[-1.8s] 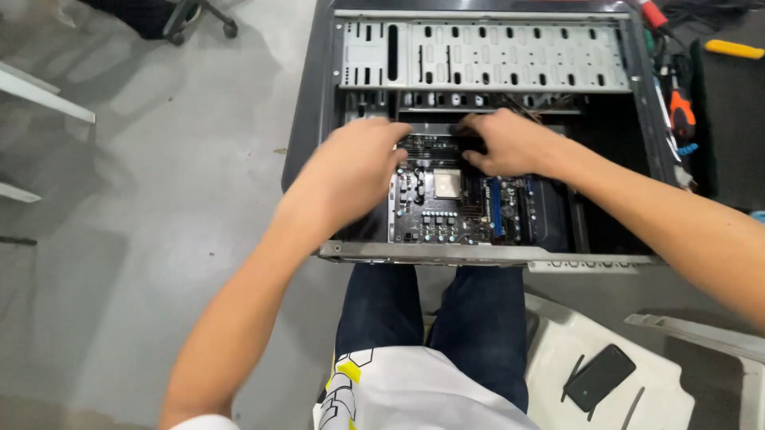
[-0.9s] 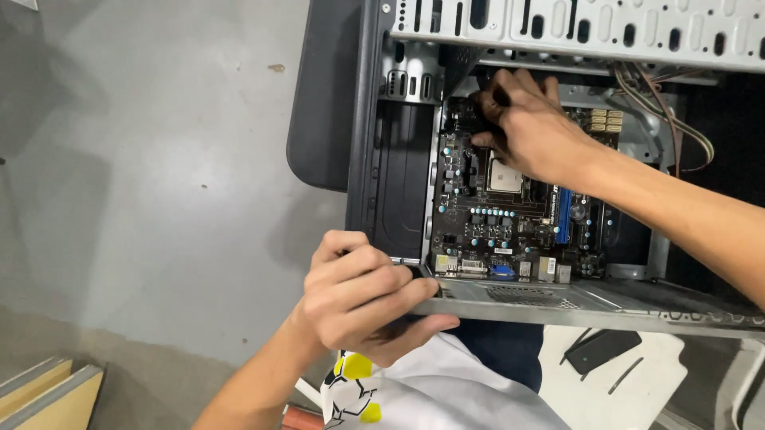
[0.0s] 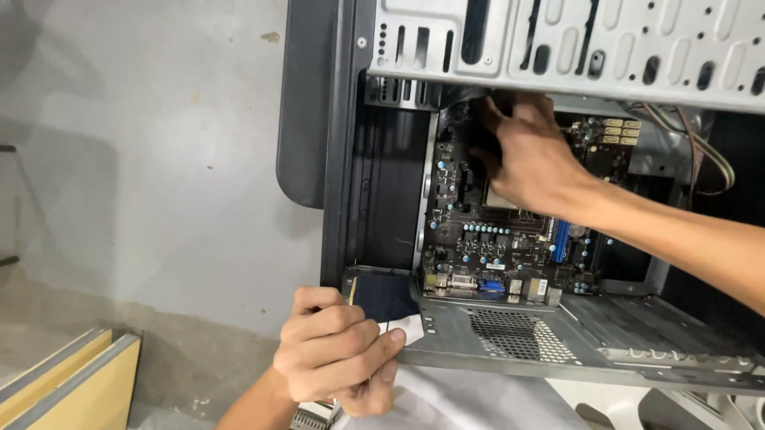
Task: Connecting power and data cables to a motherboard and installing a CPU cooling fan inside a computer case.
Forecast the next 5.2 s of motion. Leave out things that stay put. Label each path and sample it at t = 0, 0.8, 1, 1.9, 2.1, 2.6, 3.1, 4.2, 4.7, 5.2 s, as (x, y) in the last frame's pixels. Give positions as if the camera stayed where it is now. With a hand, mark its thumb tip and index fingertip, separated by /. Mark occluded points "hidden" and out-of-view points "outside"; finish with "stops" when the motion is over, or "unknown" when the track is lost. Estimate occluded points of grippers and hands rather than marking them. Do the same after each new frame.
black motherboard: (526, 205) (530, 188) (528, 185) (523, 224) stops
left hand: (379, 353)/(395, 340) (467, 400)/(409, 359) (468, 395)/(408, 365) (375, 261)/(306, 188) (338, 233)/(302, 156) outside outside outside outside outside
right hand: (483, 157)/(474, 88) (494, 165)/(477, 130) (502, 170)/(475, 131) (599, 251)/(570, 222) outside outside outside outside outside outside

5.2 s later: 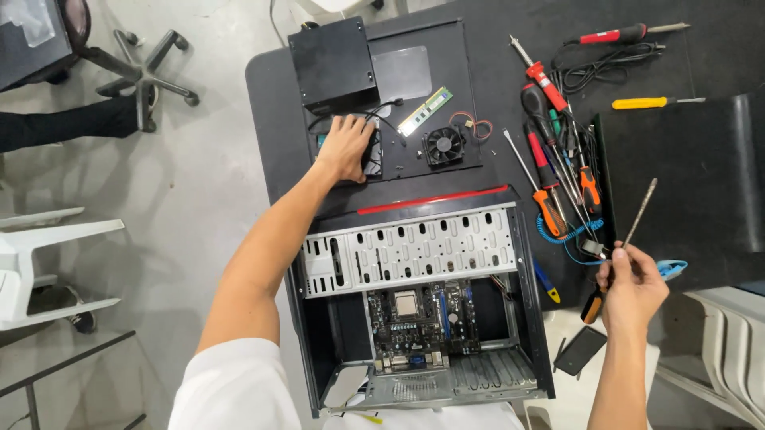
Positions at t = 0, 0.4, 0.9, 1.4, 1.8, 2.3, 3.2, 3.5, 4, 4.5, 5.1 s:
long screwdriver with orange and black handle: (618, 258) (614, 258) (595, 267) (578, 265) (573, 265) (580, 267) (505, 359) (507, 332) (512, 295) (530, 309) (533, 287)
hard drive with teal circuit board: (349, 152) (335, 160) (333, 163) stops
small silver screw: hidden hidden hidden hidden hidden (376, 197) (344, 360) (357, 342) (381, 328) (382, 347) (391, 362)
left hand: (362, 182)/(371, 120) (355, 187)/(342, 124) (353, 186)/(352, 135) (389, 137)/(385, 131) (387, 136)/(385, 133) (369, 204)/(373, 196) (336, 362)/(343, 353) (350, 346)/(357, 334) (372, 335)/(378, 322) (377, 351)/(382, 340) (383, 368)/(391, 353)
right hand: (619, 250)/(621, 249) (615, 252)/(613, 252) (592, 268)/(595, 264) (574, 266)/(570, 264) (572, 269)/(567, 265) (573, 285)/(559, 268) (495, 400)/(441, 387) (506, 364)/(457, 351) (510, 331)/(471, 314) (498, 349)/(489, 330) (511, 328)/(495, 312)

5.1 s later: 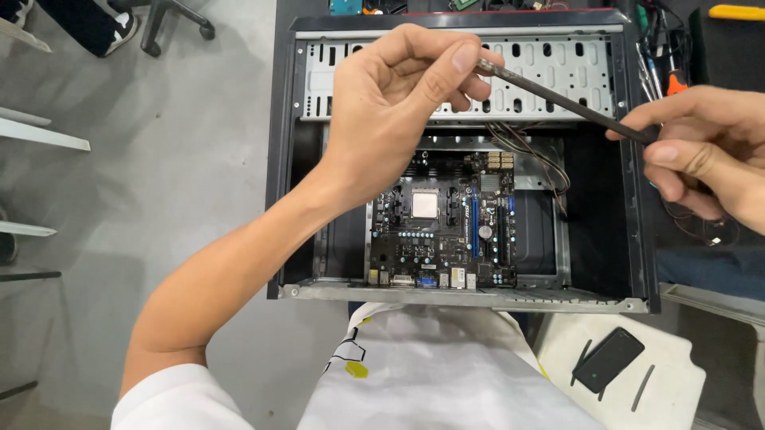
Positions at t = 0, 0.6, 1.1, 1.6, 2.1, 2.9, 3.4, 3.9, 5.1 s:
long screwdriver with orange and black handle: (651, 140) (689, 155) (693, 182) (677, 194) (652, 186) (588, 144) (567, 140) (561, 137) (521, 133)
small silver screw: (480, 63) (520, 73) (519, 127) (494, 142) (461, 147) hidden hidden hidden hidden
left hand: (469, 58)/(479, 58) (540, 123)/(547, 36) (472, 165)/(463, 143) (461, 168)/(450, 160) (439, 167)/(451, 131) (434, 160)/(440, 151) (435, 161)/(445, 150) (436, 162)/(446, 152) (487, 182)/(485, 188)
right hand: (650, 144)/(613, 134) (687, 157)/(670, 152) (701, 189)/(684, 179) (685, 198)/(669, 194) (662, 188)/(647, 183) (584, 168)/(582, 168) (565, 154)/(570, 168) (558, 152)/(563, 166) (479, 145)/(471, 146)

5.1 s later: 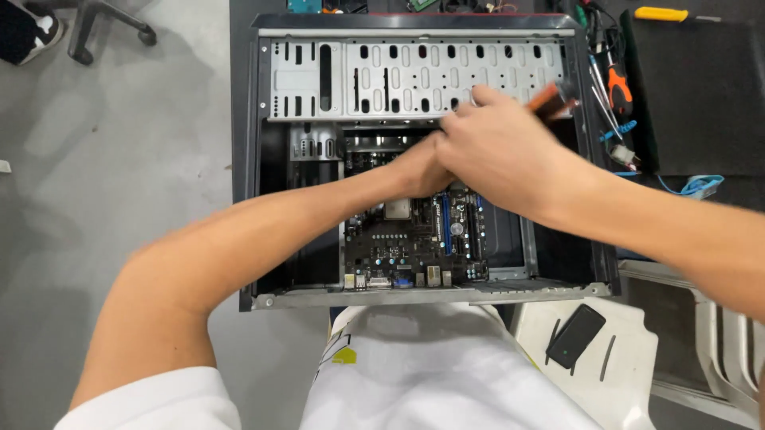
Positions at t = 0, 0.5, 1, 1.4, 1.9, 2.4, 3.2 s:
long screwdriver with orange and black handle: (496, 134) (496, 124) (498, 123) (502, 129) (503, 126) (518, 138) (601, 122)
left hand: (460, 183)/(459, 189) (447, 170)/(463, 181) (437, 172)/(466, 186) (452, 176)/(466, 190) (462, 172)/(466, 186) (463, 172)/(471, 189) (483, 177)/(486, 186)
right hand: (457, 146)/(449, 147) (515, 99)/(536, 80) (516, 95)/(538, 63) (542, 109)/(519, 103) (537, 105)/(517, 95) (532, 99)/(530, 135) (747, 43)/(754, 74)

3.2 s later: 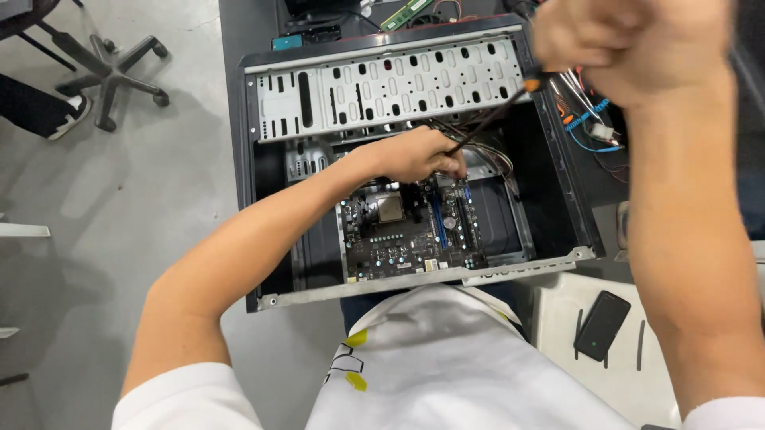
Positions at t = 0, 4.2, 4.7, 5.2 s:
long screwdriver with orange and black handle: (524, 91) outside outside outside
left hand: (457, 167)/(463, 176) outside outside outside
right hand: (614, 1)/(635, 27) outside outside outside

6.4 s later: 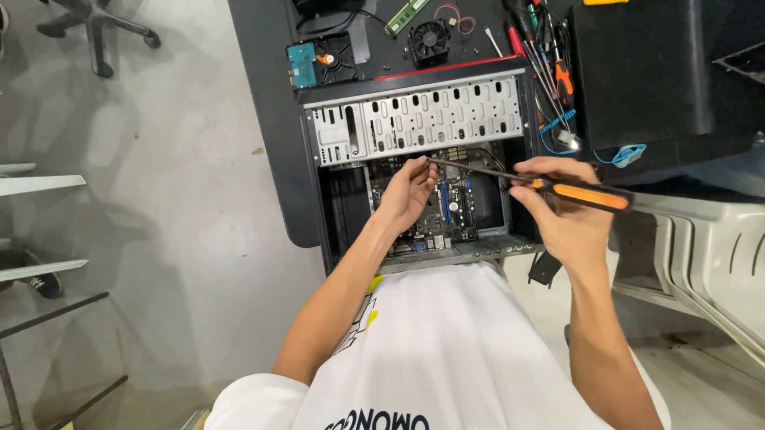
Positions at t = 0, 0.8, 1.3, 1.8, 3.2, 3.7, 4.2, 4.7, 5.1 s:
long screwdriver with orange and black handle: (528, 180) (512, 166) (527, 166) (524, 161) (509, 165) (495, 162) (491, 161) (500, 168) (499, 172)
left hand: (424, 158)/(428, 161) (433, 167)/(439, 172) (451, 176)/(440, 162) (457, 212)/(441, 157) (456, 215)/(443, 161) (456, 214)/(442, 159) (512, 182)/(500, 144) (500, 167)/(543, 165) (514, 170)/(532, 171)
right hand: (516, 187)/(538, 171) (487, 166)/(492, 164) (512, 164)/(517, 163) (508, 159)/(511, 158) (496, 163)/(499, 163) (486, 163)/(488, 160) (475, 163)/(486, 166) stops

